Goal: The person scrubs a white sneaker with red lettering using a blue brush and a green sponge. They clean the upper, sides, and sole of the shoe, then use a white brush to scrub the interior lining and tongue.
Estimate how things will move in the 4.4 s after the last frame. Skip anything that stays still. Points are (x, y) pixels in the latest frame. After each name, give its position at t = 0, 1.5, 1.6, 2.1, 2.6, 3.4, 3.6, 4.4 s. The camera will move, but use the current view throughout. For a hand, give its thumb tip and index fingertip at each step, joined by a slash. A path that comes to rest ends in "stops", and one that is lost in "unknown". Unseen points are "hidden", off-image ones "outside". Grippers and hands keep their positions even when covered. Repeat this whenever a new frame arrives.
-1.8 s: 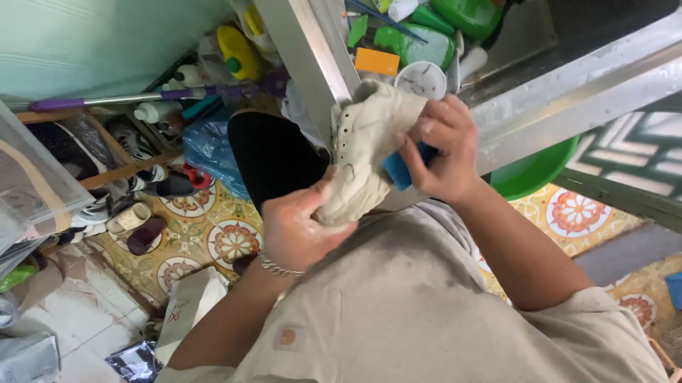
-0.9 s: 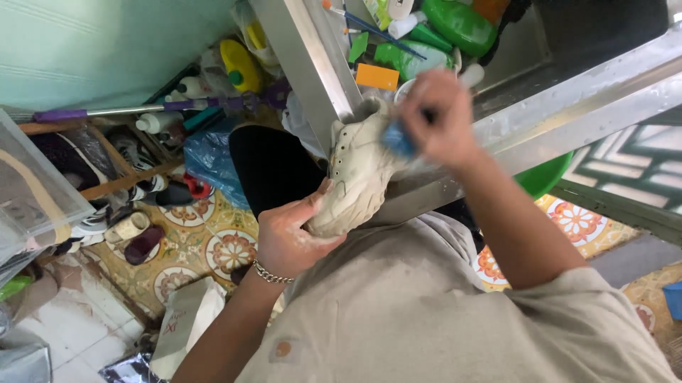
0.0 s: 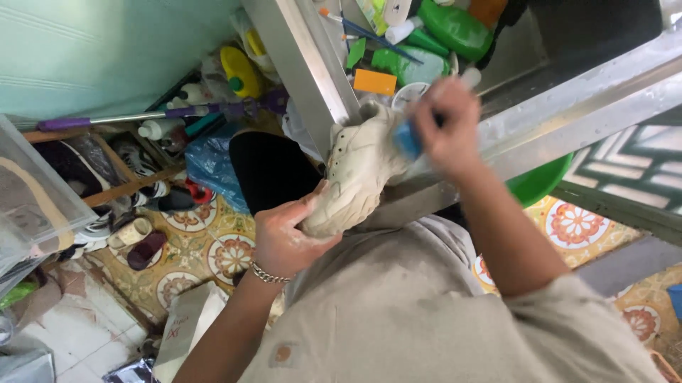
white sneaker with red lettering: (357, 170) (384, 170) (342, 168) (384, 174) (367, 188) (408, 196) (421, 199) (430, 153)
blue scrub brush: (412, 136) (431, 133) (433, 140) (442, 216) (447, 212) (481, 182) (490, 189) (455, 223)
left hand: (348, 221)/(328, 195) (375, 206)/(390, 129) (393, 199)/(411, 123) (451, 186)/(472, 140) (426, 206)/(470, 151) (433, 215)/(481, 157) (445, 213)/(487, 170) (427, 206)/(417, 164)
right hand: (414, 97)/(425, 119) (436, 107)/(436, 131) (438, 113)/(438, 137) (444, 184)/(449, 192) (461, 180)/(463, 192) (496, 147)/(498, 165) (511, 149)/(507, 175) (471, 192)/(474, 215)

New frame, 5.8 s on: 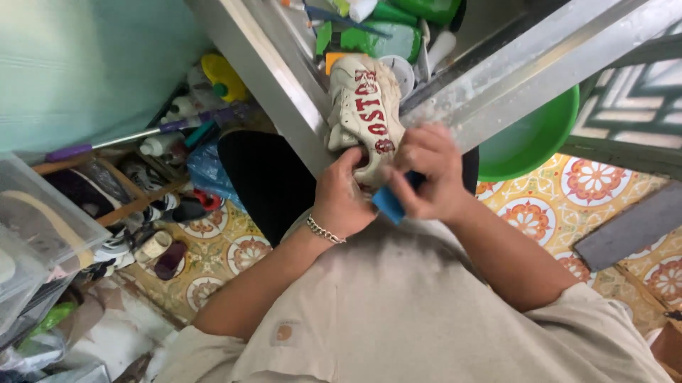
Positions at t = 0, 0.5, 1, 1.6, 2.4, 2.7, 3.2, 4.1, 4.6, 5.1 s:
white sneaker with red lettering: (364, 115) (363, 118) (365, 136) (354, 137) (348, 137) (348, 135) (346, 139) (346, 141) (351, 150) (348, 151)
blue scrub brush: (393, 199) (409, 177) (405, 145) (378, 165) (404, 82) (408, 84) (383, 135) (390, 137) (416, 94) (421, 98)
left hand: (387, 187)/(374, 162) (392, 195)/(374, 162) (362, 174)/(361, 180) (336, 146)/(344, 165) (329, 147)/(334, 161) (331, 147)/(335, 159) (328, 149)/(329, 161) (323, 155)/(326, 162) (312, 170)/(312, 174) (310, 172)/(302, 180)
right hand: (381, 168)/(401, 178) (410, 142)/(422, 159) (404, 116)/(412, 126) (371, 141)/(377, 141) (389, 51)/(410, 65) (396, 56)/(415, 69) (371, 112)/(378, 115) (370, 113)/(385, 119) (401, 67)/(419, 73) (406, 68)/(429, 76)

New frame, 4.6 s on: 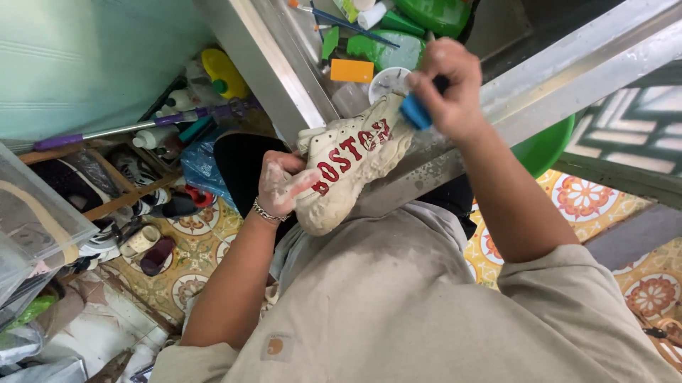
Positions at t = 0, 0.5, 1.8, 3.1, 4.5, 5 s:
white sneaker with red lettering: (354, 160) (351, 161) (352, 159) (316, 121) (317, 119) (325, 121)
blue scrub brush: (421, 107) (426, 112) (417, 113) (498, 19) stops
left hand: (314, 178)/(313, 181) (311, 180)/(302, 187) (312, 176)/(307, 183) (308, 142)/(305, 143) (307, 111)/(318, 113) (311, 116)/(314, 119)
right hand: (411, 82)/(428, 89) (416, 83)/(438, 93) (412, 87)/(429, 94) (415, 25)/(414, 19) (366, 95)/(371, 87) (380, 100)/(380, 90)

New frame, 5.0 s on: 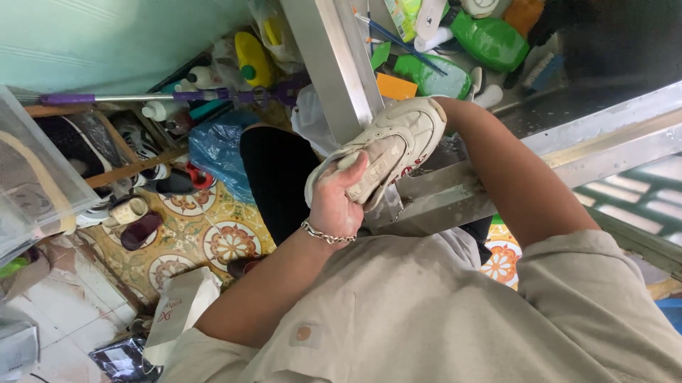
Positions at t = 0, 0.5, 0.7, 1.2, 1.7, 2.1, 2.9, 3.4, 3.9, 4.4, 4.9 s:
white sneaker with red lettering: (382, 149) (382, 147) (383, 149) (410, 167) (423, 171) (419, 175) (415, 168) (421, 170) (424, 168) (429, 171) (424, 156)
green sponge: hidden hidden hidden (459, 162) (440, 184) (456, 167) (456, 176) (468, 159) (462, 172) (433, 191) (416, 199)
left hand: (373, 143)/(367, 142) (392, 182)/(385, 149) (380, 171)/(381, 160) (397, 149)/(421, 149) (389, 141)/(406, 185) (398, 150)/(410, 191) (392, 152)/(419, 154) (389, 152)/(420, 155) (385, 151)/(422, 152) (390, 156)/(431, 160) (378, 144)/(417, 156)
right hand: (418, 129)/(418, 117) (427, 123)/(422, 112) (434, 123)/(427, 111) (436, 178)/(454, 124) (424, 191)/(440, 163) (441, 175)/(449, 143) (440, 189)/(459, 158) (450, 183)/(450, 148) (456, 201)/(447, 168) (424, 215)/(424, 186) (402, 214)/(414, 177)

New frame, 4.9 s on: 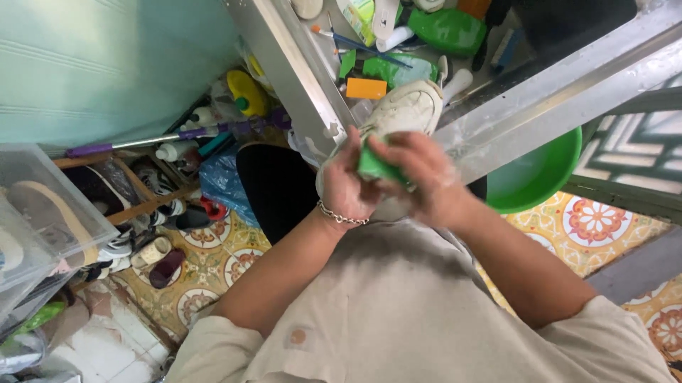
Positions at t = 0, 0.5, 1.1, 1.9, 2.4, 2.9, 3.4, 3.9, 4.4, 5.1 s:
white sneaker with red lettering: (389, 130) (391, 131) (385, 138) (385, 140) (387, 133) (383, 128) (382, 133) (378, 134) (344, 104) (326, 124)
green sponge: (380, 164) (375, 164) (391, 136) (382, 140) (366, 184) (388, 151) (414, 118) (385, 126) hidden hidden
left hand: (344, 127)/(382, 130) (350, 130)/(371, 143) (343, 133)/(378, 133) (295, 127)/(378, 137) (304, 131)/(362, 135) (352, 123)/(376, 127) (341, 115)/(370, 126) (331, 125)/(364, 121) (376, 166)/(343, 153) (319, 152)/(325, 114)
right hand: (370, 180)/(374, 144) (377, 183)/(362, 158) (406, 165)/(388, 137) (407, 186)/(385, 154) (389, 209)/(360, 188) (409, 179)/(388, 172) (407, 145)/(398, 123) (395, 147)/(382, 142) (442, 84)/(452, 79) (447, 61)/(479, 37)

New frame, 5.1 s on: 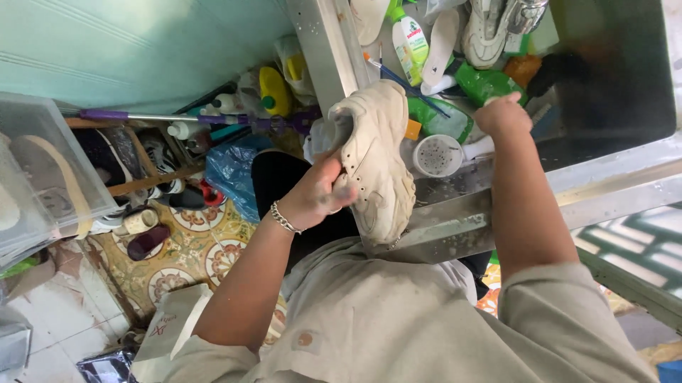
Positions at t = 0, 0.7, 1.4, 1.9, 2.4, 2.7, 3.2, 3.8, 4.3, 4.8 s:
white sneaker with red lettering: (375, 160) (371, 151) (429, 194) (439, 192) (439, 205) (439, 210) stops
white brush: hidden hidden (494, 175) (441, 207) (449, 221) (455, 226) (471, 224) (467, 224) (469, 227) (494, 209)
left hand: (364, 188)/(372, 147) (367, 168)/(357, 145) (424, 212)/(424, 168) (419, 213)/(431, 170) (430, 222)/(438, 197) (429, 226)/(436, 206) (431, 232)/(448, 196) (431, 233)/(442, 202) (432, 231)/(437, 210) (435, 231)/(438, 207)
right hand: (484, 114)/(518, 98) (430, 157)/(433, 152) (488, 188)/(499, 173) (440, 209)/(442, 210) (444, 216)/(450, 218) (452, 220)/(456, 224) (477, 223)/(476, 222) (464, 215)/(468, 223) (479, 223)/(478, 223) (497, 208)/(497, 212)

